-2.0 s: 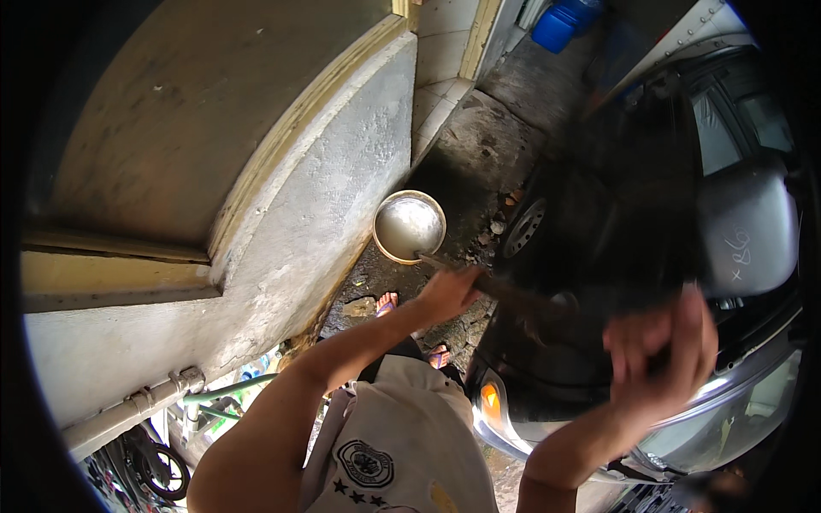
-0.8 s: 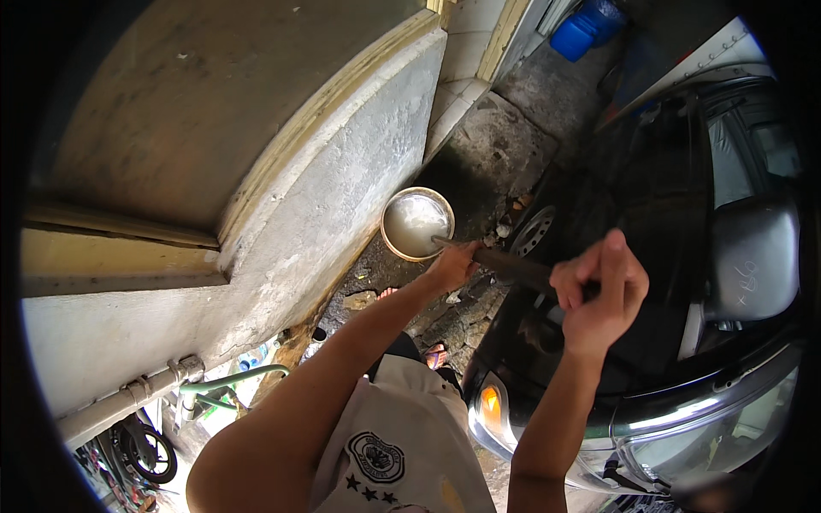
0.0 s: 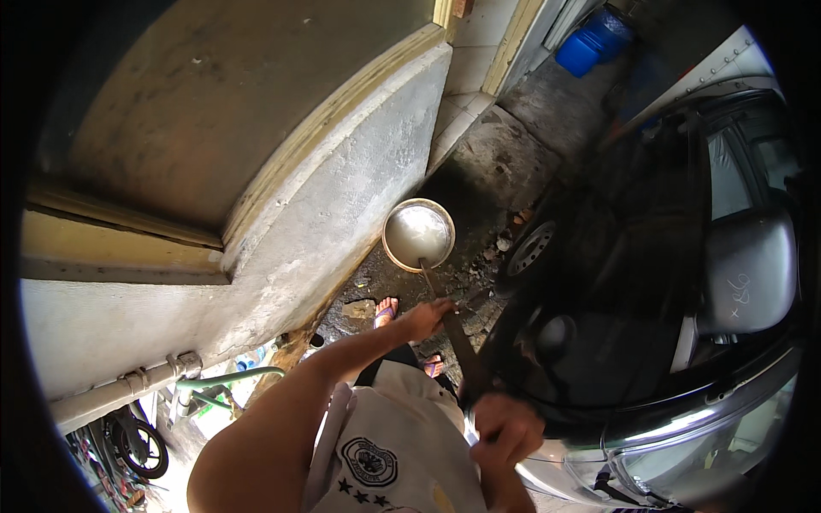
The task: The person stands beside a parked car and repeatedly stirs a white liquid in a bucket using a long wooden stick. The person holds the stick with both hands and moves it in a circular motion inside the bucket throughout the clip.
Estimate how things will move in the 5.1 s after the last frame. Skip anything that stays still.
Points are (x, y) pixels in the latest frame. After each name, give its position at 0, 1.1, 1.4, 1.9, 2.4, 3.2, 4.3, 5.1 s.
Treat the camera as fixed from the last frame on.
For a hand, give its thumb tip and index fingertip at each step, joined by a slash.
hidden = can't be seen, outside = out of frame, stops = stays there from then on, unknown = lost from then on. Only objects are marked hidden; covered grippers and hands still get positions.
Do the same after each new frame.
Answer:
long wooden stick: (454, 331) (452, 348) (477, 344) (474, 318) (494, 336) (455, 363) (483, 360) (441, 367)
left hand: (439, 322)/(454, 306) (441, 342)/(455, 329) (466, 337)/(474, 328) (460, 314)/(467, 301) (478, 335)/(486, 322) (448, 356)/(454, 350) (476, 355)/(483, 340) (436, 358)/(444, 349)
right hand: (516, 418)/(490, 432) (518, 463)/(490, 464) (588, 454)/(554, 459) (604, 391)/(568, 403) (648, 436)/(617, 442) (539, 486)/(512, 488) (620, 474)/(603, 471) (486, 472)/(475, 461)

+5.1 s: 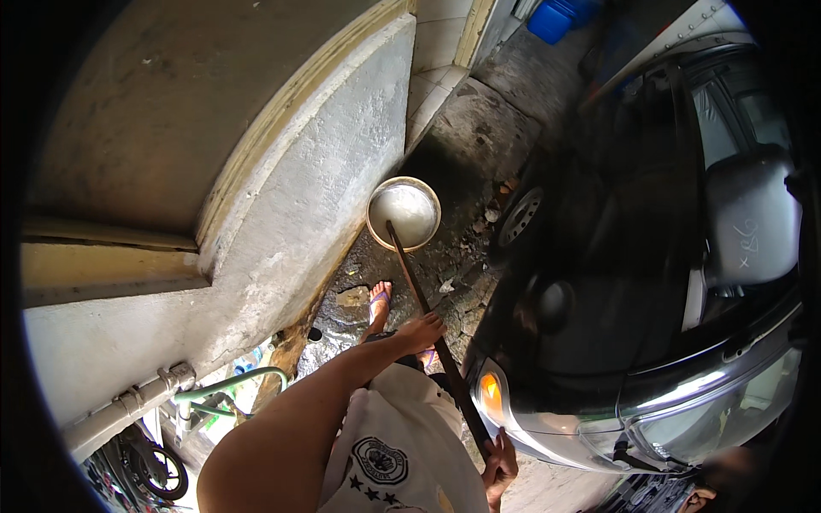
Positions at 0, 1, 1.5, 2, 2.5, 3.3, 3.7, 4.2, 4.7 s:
long wooden stick: (440, 346) (435, 336) (474, 273) (448, 339) (457, 257) (505, 272) (436, 330) (503, 320) (440, 341)
left hand: (434, 337)/(441, 328) (430, 324)/(437, 314) (464, 275)/(468, 261) (444, 332)/(454, 327) (456, 261)/(460, 254) (483, 268)/(485, 255) (433, 316)/(433, 311) (478, 304)/(484, 297) (437, 325)/(437, 321)
right hand: (499, 453)/(486, 442) (496, 442)/(482, 449) (586, 255)/(562, 286) (511, 459)/(494, 455) (524, 207)/(499, 234) (654, 265)/(621, 278) (447, 450)/(443, 445) (619, 426)/(596, 427) (444, 473)/(437, 465)

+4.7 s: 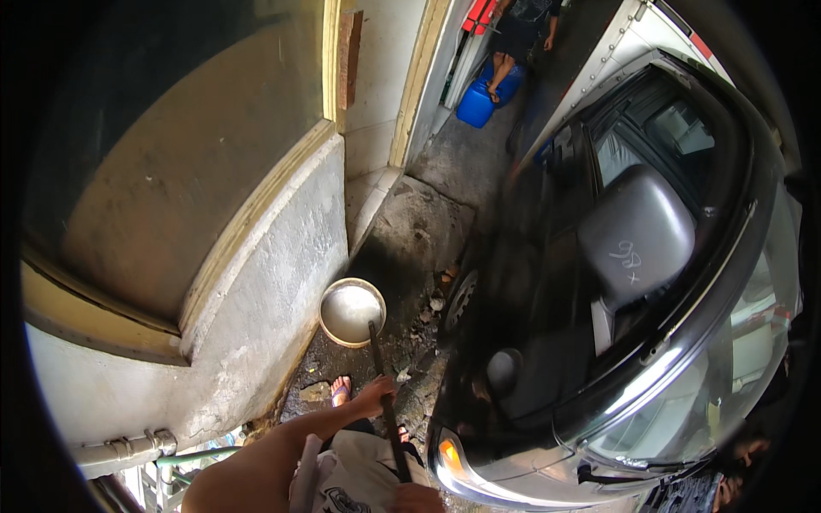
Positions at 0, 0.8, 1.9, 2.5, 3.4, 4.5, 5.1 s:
long wooden stick: (389, 413) (403, 371) (402, 412) (402, 379) (421, 364) (396, 337) (380, 309)
left hand: (391, 404)/(390, 401) (397, 373)/(400, 367) (391, 405)/(393, 402) (399, 379)/(401, 371) (415, 366)/(416, 356) (406, 347)/(409, 324) (384, 336)/(382, 328)
right hand: (400, 510)/(395, 506) (433, 399)/(424, 408) (453, 489)/(439, 491) (456, 444)/(446, 449) (531, 350)/(504, 378) (471, 413)/(482, 395) (488, 248)/(479, 285)

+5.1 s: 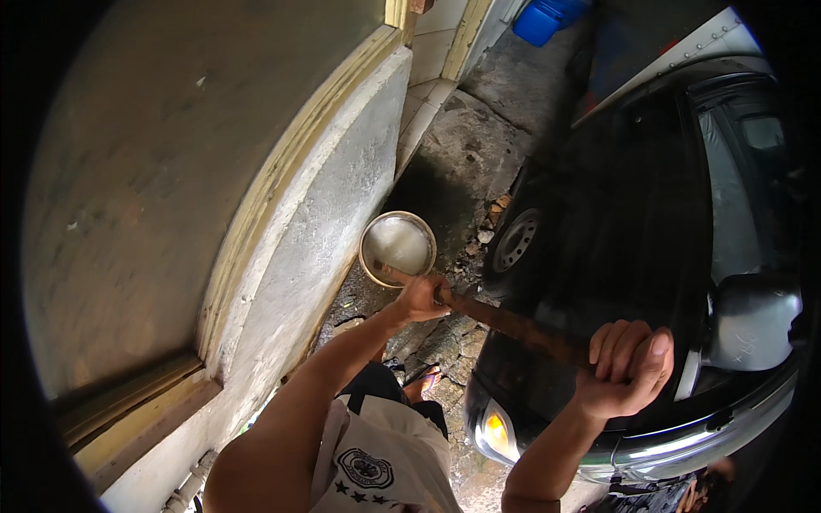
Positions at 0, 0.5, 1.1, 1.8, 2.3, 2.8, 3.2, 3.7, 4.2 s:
long wooden stick: (462, 303) (463, 278) (482, 276) (461, 260) (451, 244) (460, 272) (468, 306) (474, 356) (499, 365)
left hand: (446, 303)/(444, 293) (448, 278)/(450, 267) (478, 287)/(469, 281) (455, 270)/(443, 268) (454, 255)/(450, 248) (457, 280)/(452, 270) (454, 300)/(455, 290) (454, 344)/(462, 326) (473, 337)/(481, 320)
right hand: (667, 339)/(635, 370) (631, 358)/(602, 374) (661, 270)/(641, 310) (619, 194)/(619, 248) (598, 242)/(585, 280) (636, 266)/(616, 313) (615, 360)/(608, 364) (590, 447)/(567, 453) (640, 484)/(617, 475)

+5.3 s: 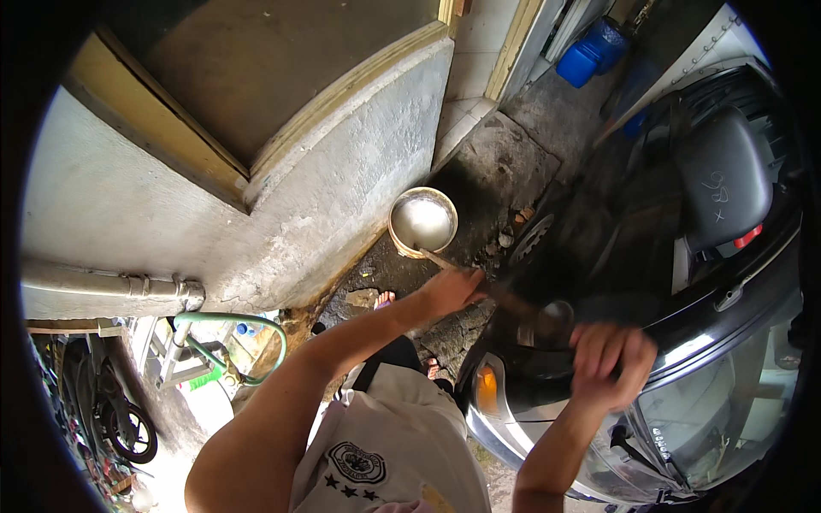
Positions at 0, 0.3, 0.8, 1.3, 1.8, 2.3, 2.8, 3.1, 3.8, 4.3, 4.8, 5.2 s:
long wooden stick: (496, 294) (474, 201) (447, 323) (470, 218) (460, 322) (485, 228) (474, 306) (501, 217) (473, 316) (485, 230) (484, 315) (486, 215)
left hand: (479, 295)/(474, 277) (473, 227)/(465, 216) (444, 320)/(450, 307) (468, 242)/(462, 229) (452, 321)/(458, 304) (479, 248)/(471, 236) (462, 314)/(464, 298) (496, 239)/(487, 226) (466, 317)/(468, 306) (477, 250)/(467, 240) (472, 317)/(475, 303) (479, 243)/(473, 227)
right hand: (630, 336)/(603, 363) (558, 122)/(550, 150) (496, 420)/(472, 426) (552, 162)/(535, 194) (517, 416)/(497, 421) (599, 190)/(580, 211) (561, 398)/(545, 393) (630, 155)/(628, 162) (529, 412)/(534, 410) (575, 197)/(575, 199) (559, 413)/(555, 413) (565, 173)/(567, 181)

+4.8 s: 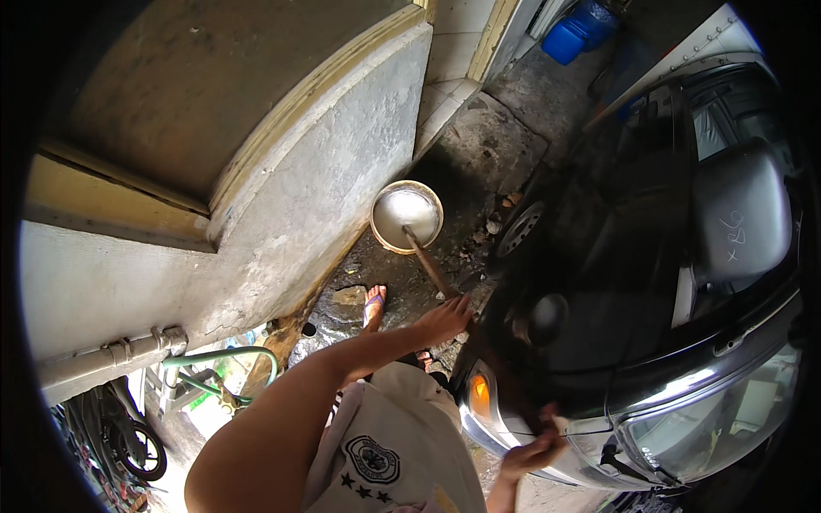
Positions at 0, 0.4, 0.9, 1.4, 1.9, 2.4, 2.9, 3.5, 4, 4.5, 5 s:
long wooden stick: (473, 331) (474, 235) (455, 344) (488, 234) (455, 345) (446, 260) (455, 334) (448, 323) (499, 286) (447, 340) (500, 287)
left hand: (461, 326)/(464, 311) (466, 252)/(459, 235) (449, 333)/(456, 323) (478, 250)/(466, 234) (449, 333)/(456, 322) (435, 266)/(434, 248) (444, 329)/(449, 307) (439, 317)/(441, 301) (481, 286)/(481, 267) (437, 337)/(448, 319) (472, 285)/(475, 266)
right hand: (550, 439)/(546, 435) (570, 212)/(571, 221) (492, 452)/(500, 446) (614, 199)/(614, 204) (516, 448)/(518, 443) (489, 267)/(500, 266) (496, 433)/(502, 431) (487, 412)/(489, 412) (609, 347)/(603, 347) (461, 439)/(470, 442) (585, 323)/(588, 328)

